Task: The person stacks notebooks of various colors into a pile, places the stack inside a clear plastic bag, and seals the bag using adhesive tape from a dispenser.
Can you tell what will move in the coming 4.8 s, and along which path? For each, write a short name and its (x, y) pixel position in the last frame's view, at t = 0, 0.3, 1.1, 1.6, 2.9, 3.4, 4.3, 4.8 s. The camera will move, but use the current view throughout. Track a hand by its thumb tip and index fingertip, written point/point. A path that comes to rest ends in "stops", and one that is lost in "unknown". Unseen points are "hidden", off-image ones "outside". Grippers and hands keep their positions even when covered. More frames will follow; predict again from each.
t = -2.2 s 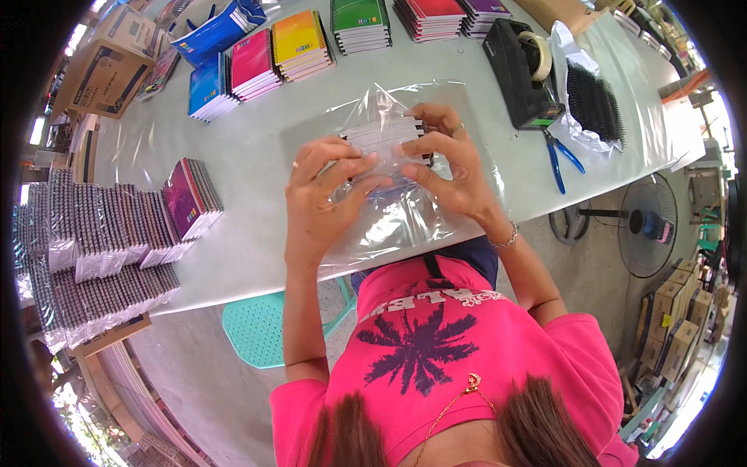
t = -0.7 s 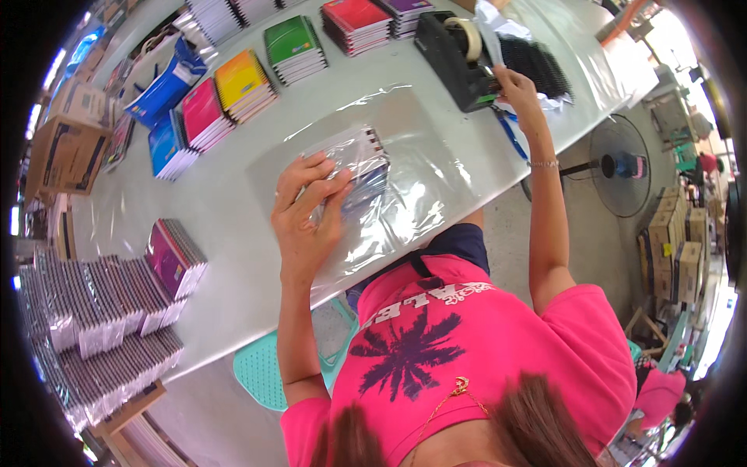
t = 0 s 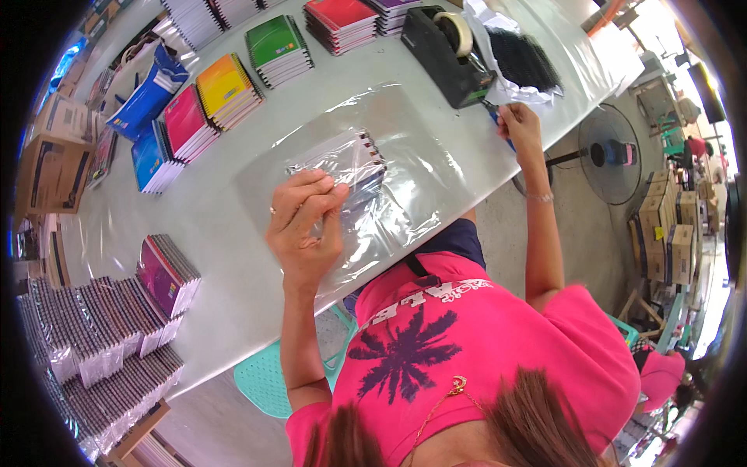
plastic-wrapped pack of notebooks: (341, 170) (340, 172) (346, 172) (361, 160) (334, 187) (334, 187) (329, 176) (329, 178)
strip of clear adhesive tape: (493, 107) (384, 193) (349, 195) hidden hidden hidden hidden hidden
left hand: (336, 193)/(339, 195) (336, 198)/(342, 198) (336, 206)/(342, 162) (377, 179)/(358, 124) (327, 215)/(301, 198) (319, 217)/(282, 186) (323, 201)/(315, 192) (319, 186)/(305, 176)
right hand: (499, 106)/(499, 111) (393, 175)/(395, 190) (354, 186)/(363, 190) (352, 262)/(357, 271) (321, 119)/(301, 105) (390, 141)/(363, 104) (356, 192)/(337, 172) (347, 171)/(327, 129)

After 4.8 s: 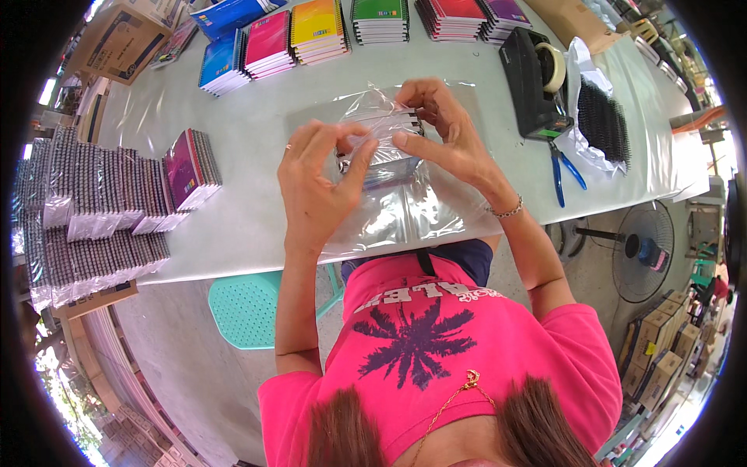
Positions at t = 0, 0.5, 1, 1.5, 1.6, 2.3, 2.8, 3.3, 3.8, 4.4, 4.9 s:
plastic-wrapped pack of notebooks: (381, 145) (378, 148) (378, 142) (389, 145) (386, 143) (388, 144) (391, 142) (391, 141) (392, 144) (361, 133) (168, 166)
strip of clear adhesive tape: hidden hidden hidden (575, 106) (563, 104) (557, 142) (418, 176) (384, 165) (376, 169) hidden hidden
left hand: (368, 148)/(358, 133) (362, 133)/(365, 120) (374, 173)/(375, 139) (379, 163)/(381, 157) (374, 161)/(374, 162) (376, 161)/(372, 169) (382, 164)/(375, 175) (374, 164)/(379, 169) (364, 182)/(387, 134) (359, 174)/(368, 95) (182, 204)/(160, 183)
right hand: (400, 146)/(397, 100) (393, 141)/(379, 110) (393, 171)/(383, 136) (572, 109)/(573, 106) (570, 105)/(564, 108) (570, 138)/(562, 144) (429, 161)/(425, 177) (389, 155)/(398, 174) (388, 162)/(401, 182) (441, 186)/(452, 167) (454, 200)/(459, 179)

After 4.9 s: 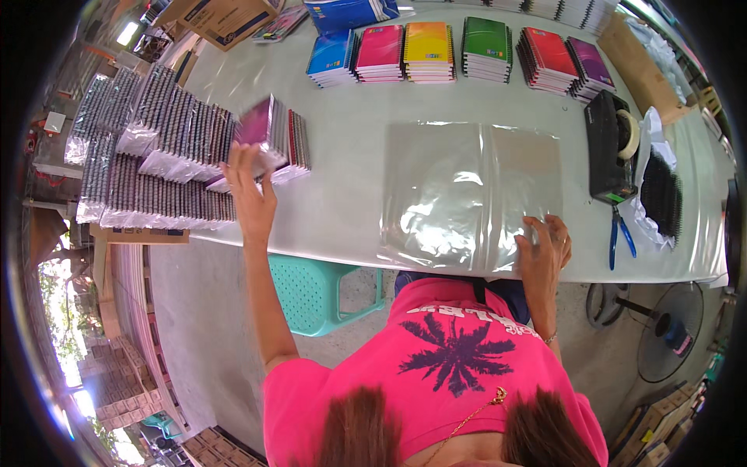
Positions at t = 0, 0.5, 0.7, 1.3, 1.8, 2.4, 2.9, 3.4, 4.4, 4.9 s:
clear plastic wrapping sheet: (470, 195) (470, 195) (470, 195) (470, 195) (470, 195) (483, 201) (479, 197) (476, 198) (452, 192) (452, 192)
left hand: (272, 172)/(258, 147) (315, 119)/(301, 106) (338, 75)/(318, 58) (329, 59)/(321, 65) (389, 107)/(383, 96) (411, 141)/(407, 128) (413, 132)/(408, 130) (406, 131)/(406, 125) (376, 104)/(376, 96) (381, 103)/(382, 97)
right hand: (521, 241)/(530, 223) (527, 241)/(537, 224) (536, 246)/(548, 232) (564, 212)/(570, 197) (533, 224)/(538, 205) (548, 152)/(544, 135) (553, 148)/(555, 130) (552, 149)/(552, 129) (345, 65)/(335, 57) (341, 71)/(335, 65)

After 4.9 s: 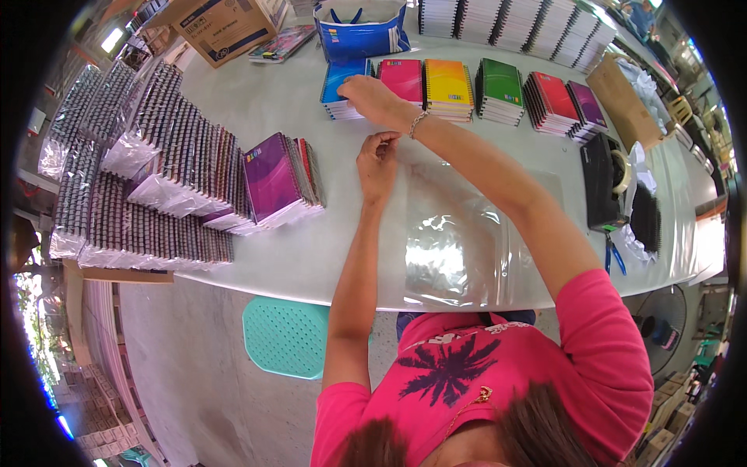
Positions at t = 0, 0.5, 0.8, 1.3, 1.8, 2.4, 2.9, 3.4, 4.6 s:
stack of assorted colored spiral notebooks: hidden hidden (341, 70) (363, 142) (367, 144) (373, 143) (399, 164) (406, 152) (423, 149)
left hand: (393, 142)/(394, 135) (395, 143)/(397, 136) (355, 124)/(371, 120) (355, 130)/(362, 129) (358, 132)/(365, 131) (361, 129)/(370, 130) (382, 142)/(395, 140) (388, 135)/(399, 132) (412, 137)/(416, 130)
right hand: (350, 104)/(343, 97) (348, 103)/(343, 99) (347, 82)/(342, 74) (396, 131)/(385, 121) (383, 105)/(362, 97) (395, 71)/(380, 58) (432, 127)/(412, 130) (469, 68)/(474, 59) (501, 72)/(519, 53)

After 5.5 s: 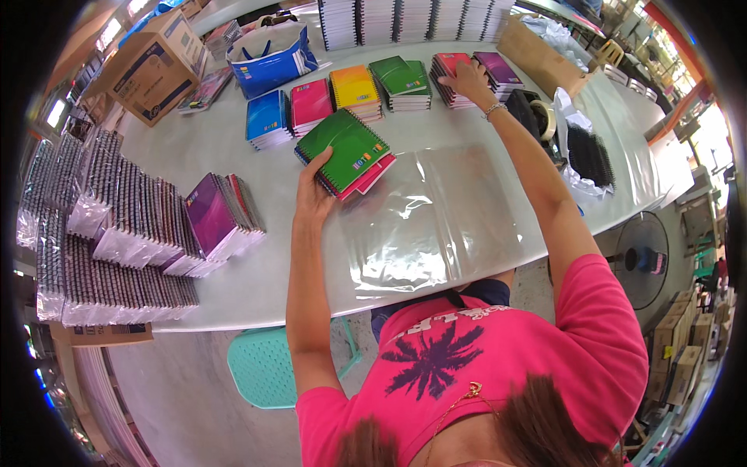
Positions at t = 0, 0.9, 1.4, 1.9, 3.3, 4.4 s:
stack of assorted colored spiral notebooks: (344, 153) (363, 162) (363, 159) (359, 153) (365, 152) (472, 203)
left hand: (327, 149)/(336, 140) (330, 146)/(350, 140) (340, 151)/(352, 144) (338, 149)/(348, 141) (346, 147)/(351, 140) (420, 191)/(413, 179)
right hand: (442, 80)/(457, 62) (387, 131)/(367, 137) (398, 122)/(380, 119) (395, 134)/(385, 121) (494, 44)/(501, 34) (483, 237)/(497, 174)

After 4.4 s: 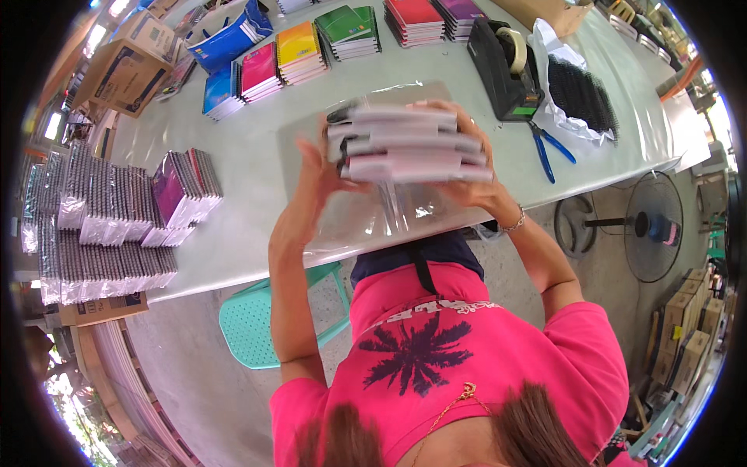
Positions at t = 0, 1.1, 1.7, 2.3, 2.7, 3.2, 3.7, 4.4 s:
stack of assorted colored spiral notebooks: (404, 144) (391, 169) (396, 181) (381, 149) (384, 154) stops
clear plastic wrapping sheet: (383, 193) (383, 193) (383, 193) (383, 193) (383, 193) (383, 193) (377, 171) (384, 183)
left hand: (314, 136)/(339, 126) (381, 212)/(340, 160) (379, 220)/(343, 169) (359, 145)/(348, 141) (361, 148)/(353, 149) (355, 145)/(348, 148) (322, 182)/(292, 168) (304, 177)/(299, 171)
right hand: (415, 183)/(421, 105) (421, 205)/(411, 148) (421, 211)/(416, 157) (401, 146)/(392, 135) (399, 148)/(393, 145) (397, 150)/(401, 143) (450, 157)/(459, 137) (459, 140)/(468, 125)

